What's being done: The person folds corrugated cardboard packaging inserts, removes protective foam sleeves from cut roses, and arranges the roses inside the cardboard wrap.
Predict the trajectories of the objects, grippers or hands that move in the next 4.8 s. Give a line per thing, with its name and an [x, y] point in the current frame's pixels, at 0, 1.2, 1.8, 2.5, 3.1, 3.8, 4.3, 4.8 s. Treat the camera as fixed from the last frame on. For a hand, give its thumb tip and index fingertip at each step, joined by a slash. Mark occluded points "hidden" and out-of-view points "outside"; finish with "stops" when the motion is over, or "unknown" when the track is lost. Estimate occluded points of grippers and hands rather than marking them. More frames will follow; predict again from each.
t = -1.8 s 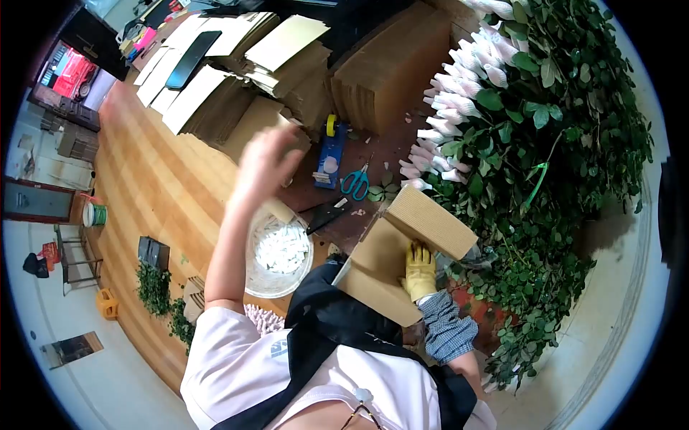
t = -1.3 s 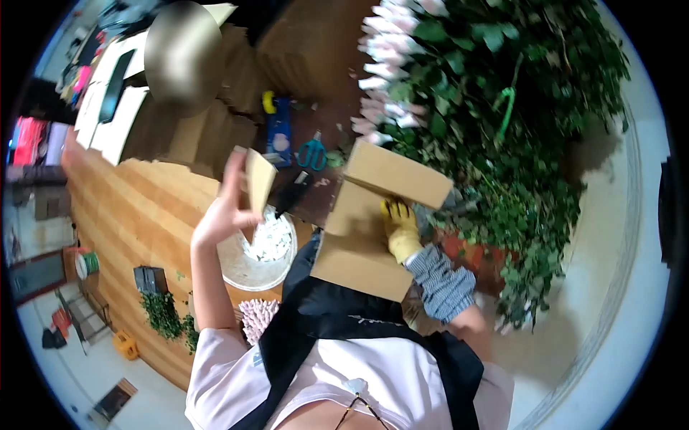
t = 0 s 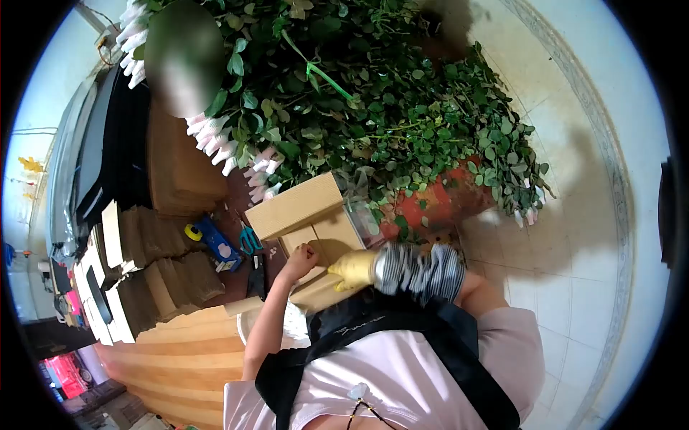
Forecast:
long-stemmed rose: hidden [267, 146] [354, 246] stops
bunch of sleeved roses: hidden hidden hidden hidden [284, 86] [327, 143] [308, 123] [308, 123]
left hand: [317, 255]/[311, 252] [316, 256]/[310, 253] [305, 243]/[310, 248] [317, 268]/[316, 260] stops
right hand: [345, 291]/[333, 274] [312, 121]/[310, 117] [381, 229]/[382, 229] [365, 144]/[358, 129] [336, 63]/[330, 61] [401, 103]/[394, 89] [397, 127]/[395, 108] [372, 142]/[384, 112]

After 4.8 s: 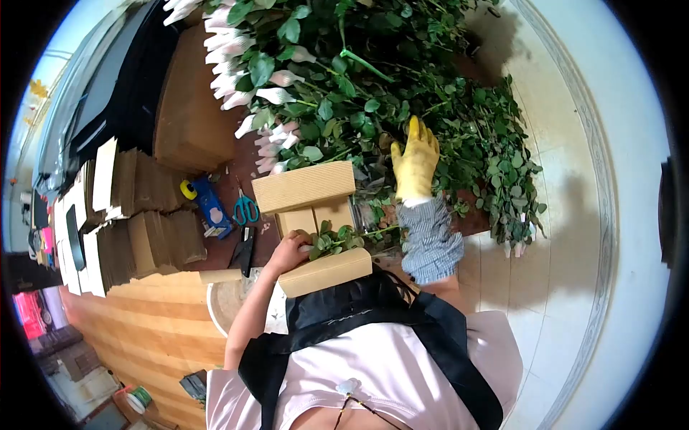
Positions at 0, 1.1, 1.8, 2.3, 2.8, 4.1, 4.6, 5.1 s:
long-stemmed rose: [342, 116] [359, 230] stops
long-stemmed rose: hidden hidden [382, 91] [351, 216] [357, 221] stops
long-stemmed rose: hidden hidden hidden hidden hidden [333, 127] [382, 100] [359, 210]
white foam sleeve: hidden hidden [310, 58] [292, 222] hidden hidden [303, 228] [303, 228]
white foam sleeve: [284, 78] [284, 78] [284, 78] [284, 78] [284, 78] [301, 215] [299, 214] hidden
white foam sleeve: hidden hidden hidden hidden hidden [249, 125] [304, 81] [294, 213]
left hand: [309, 252]/[310, 244] [309, 248]/[311, 229] [309, 251]/[307, 238] [308, 251]/[308, 235] [304, 245]/[304, 226] [306, 244]/[299, 222] [300, 235]/[302, 219] [302, 237]/[296, 220]
right hand: [397, 142]/[417, 117] [392, 227]/[389, 224] [439, 139]/[444, 123] [388, 205]/[382, 199] [400, 181]/[400, 161] [391, 162]/[389, 148] [446, 117]/[449, 110] [419, 205]/[421, 206]

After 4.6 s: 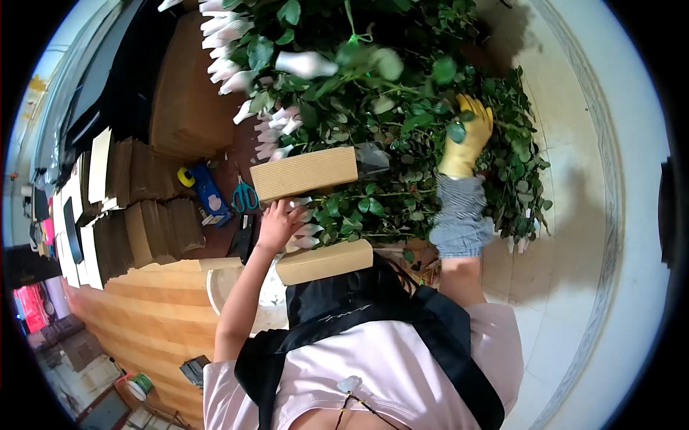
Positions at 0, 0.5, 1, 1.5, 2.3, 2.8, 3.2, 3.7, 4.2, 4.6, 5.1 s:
long-stemmed rose: [358, 236] [358, 236] [358, 236] [352, 238] [332, 236] [325, 237] stops
long-stemmed rose: [364, 226] [364, 226] [364, 226] [364, 226] [364, 226] [341, 225] [324, 224] stops
long-stemmed rose: [364, 212] [364, 212] [364, 212] [364, 212] [364, 212] [364, 212] [350, 207] [345, 207] [329, 208] [317, 212] [317, 212]
long-stemmed rose: [360, 198] hidden hidden hidden hidden hidden hidden hidden hidden [336, 199] [335, 199]
long-stemmed rose: [388, 86] [360, 199] [350, 194] stops
white foam sleeve: [305, 243] [305, 243] [306, 239] [305, 240] [259, 241] hidden hidden hidden hidden hidden hidden
white foam sleeve: [308, 229] [308, 229] [308, 229] [308, 229] [308, 229] [270, 225] hidden hidden hidden hidden hidden
white foam sleeve: [305, 216] [305, 216] [305, 216] [305, 216] [305, 216] [305, 216] [310, 213] [310, 212] [293, 246] hidden hidden
white foam sleeve: [306, 64] [291, 203] [282, 203] stops
left hand: [300, 224]/[302, 207] [302, 226]/[296, 208] [300, 235]/[299, 226] [296, 241]/[295, 237] [266, 235]/[268, 240] [261, 230]/[265, 232] [296, 216]/[288, 222] [297, 216]/[292, 219] [280, 224]/[277, 223] [293, 205]/[289, 209] [292, 203]/[289, 213]
right hand: [455, 106]/[458, 100] [423, 195]/[426, 197] [392, 209]/[388, 187] [323, 228]/[329, 227] [315, 236]/[316, 228] [324, 231]/[329, 221] [328, 213]/[335, 215] [331, 213]/[335, 214] [327, 211]/[331, 209] [329, 206]/[340, 207] [331, 206]/[341, 207]

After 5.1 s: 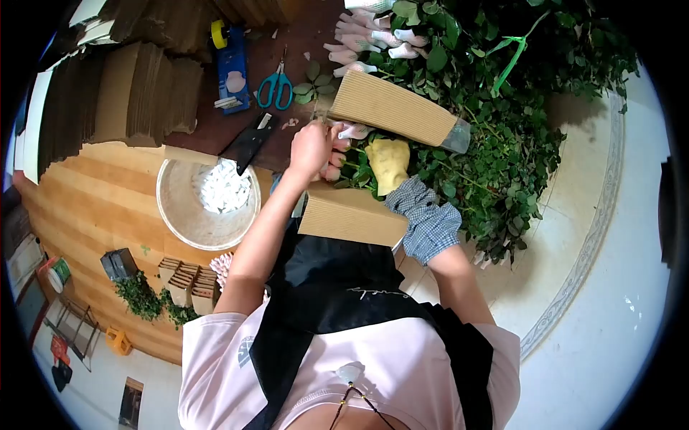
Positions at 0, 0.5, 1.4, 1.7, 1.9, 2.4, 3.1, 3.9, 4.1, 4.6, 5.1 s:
long-stemmed rose: [362, 184] [362, 184] [362, 184] [362, 184] [362, 184] [362, 184] [348, 182] stops
long-stemmed rose: [364, 168] [364, 168] [364, 168] [364, 168] [364, 168] [359, 170] [349, 169] stops
long-stemmed rose: [403, 149] [403, 149] [393, 146] [383, 139] stops
white foam sleeve: [344, 132] [308, 168] hidden hidden hidden hidden hidden hidden hidden hidden hidden
white foam sleeve: [357, 131] [357, 131] [317, 132] hidden hidden hidden hidden hidden hidden hidden hidden
left hand: [338, 127]/[325, 135] [308, 138]/[305, 139] [306, 145]/[302, 145] [180, 212]/[167, 211] [240, 189]/[245, 189] [310, 156]/[313, 148] [328, 172]/[333, 156] [326, 174]/[330, 163] stops
right hand: [368, 149]/[379, 156] [368, 147]/[376, 153] [367, 145]/[378, 149] [367, 144]/[378, 148] [368, 143]/[379, 148] [351, 168]/[352, 158] [341, 173]/[343, 161] [346, 165]/[346, 158] [350, 166]/[343, 158] [356, 158]/[359, 154] [344, 163]/[347, 155]

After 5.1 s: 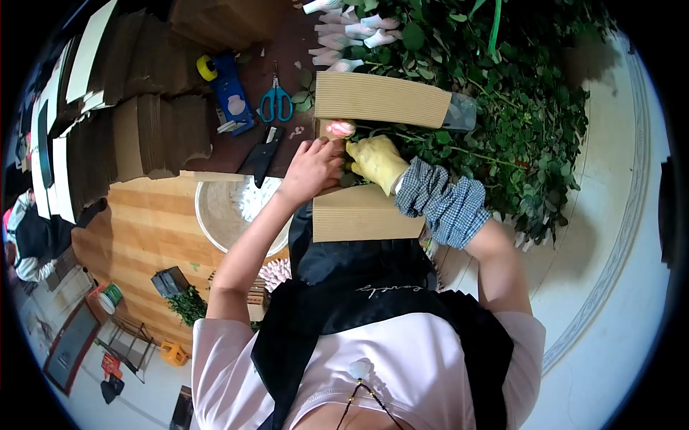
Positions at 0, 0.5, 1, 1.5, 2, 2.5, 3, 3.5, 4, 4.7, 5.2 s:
long-stemmed rose: [388, 133] [388, 133] [376, 132] [373, 134] [369, 133] [379, 142] hidden hidden hidden hidden hidden
left hand: [334, 179]/[338, 162] [337, 180]/[334, 167] [341, 141]/[327, 129] [341, 144]/[330, 130] [338, 162]/[335, 154] [361, 177]/[354, 156] [358, 176]/[350, 157] [363, 177]/[349, 160] [364, 160]/[347, 149] [363, 159]/[354, 157] [368, 169]/[358, 159]
right hand: [352, 161]/[356, 153] [352, 147]/[359, 136] [353, 150]/[358, 137] [349, 143]/[354, 137] [349, 141]/[342, 123] [352, 145]/[349, 137] [373, 126]/[371, 120] [455, 144]/[459, 129] unknown

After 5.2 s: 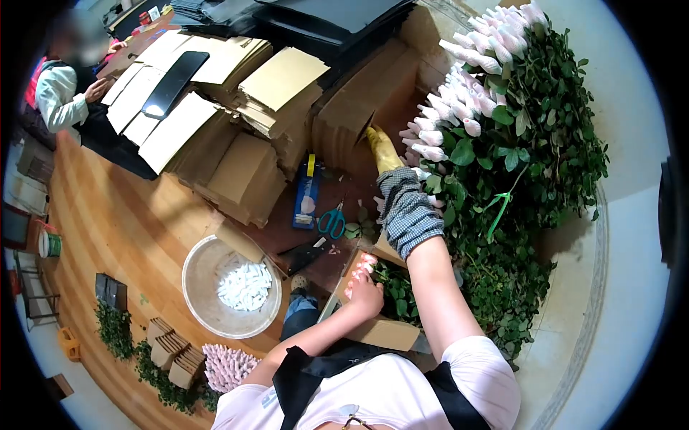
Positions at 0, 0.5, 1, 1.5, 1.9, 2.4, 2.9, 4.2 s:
large corrugated cardboard sheet: [382, 105] [380, 108] [537, 123] [420, 250] [432, 231] [419, 238] [402, 246] [404, 250]
small cardboard insert: [240, 167] [240, 167] [240, 167] [240, 167] [240, 167] [240, 167] [240, 167] [368, 278]
left hand: [379, 297]/[372, 289] [378, 297]/[373, 288] [378, 299]/[370, 284] [368, 262]/[368, 273] [356, 276]/[342, 280] [409, 278]/[420, 263] [304, 190]/[296, 170] [361, 277]/[353, 276]
right hand: [394, 203]/[399, 189] [349, 143]/[365, 131] [594, 150]/[601, 134] [376, 294]/[375, 286] [381, 303]/[384, 271] [375, 294]/[377, 272] [372, 302]/[376, 267] [387, 289]/[387, 277]

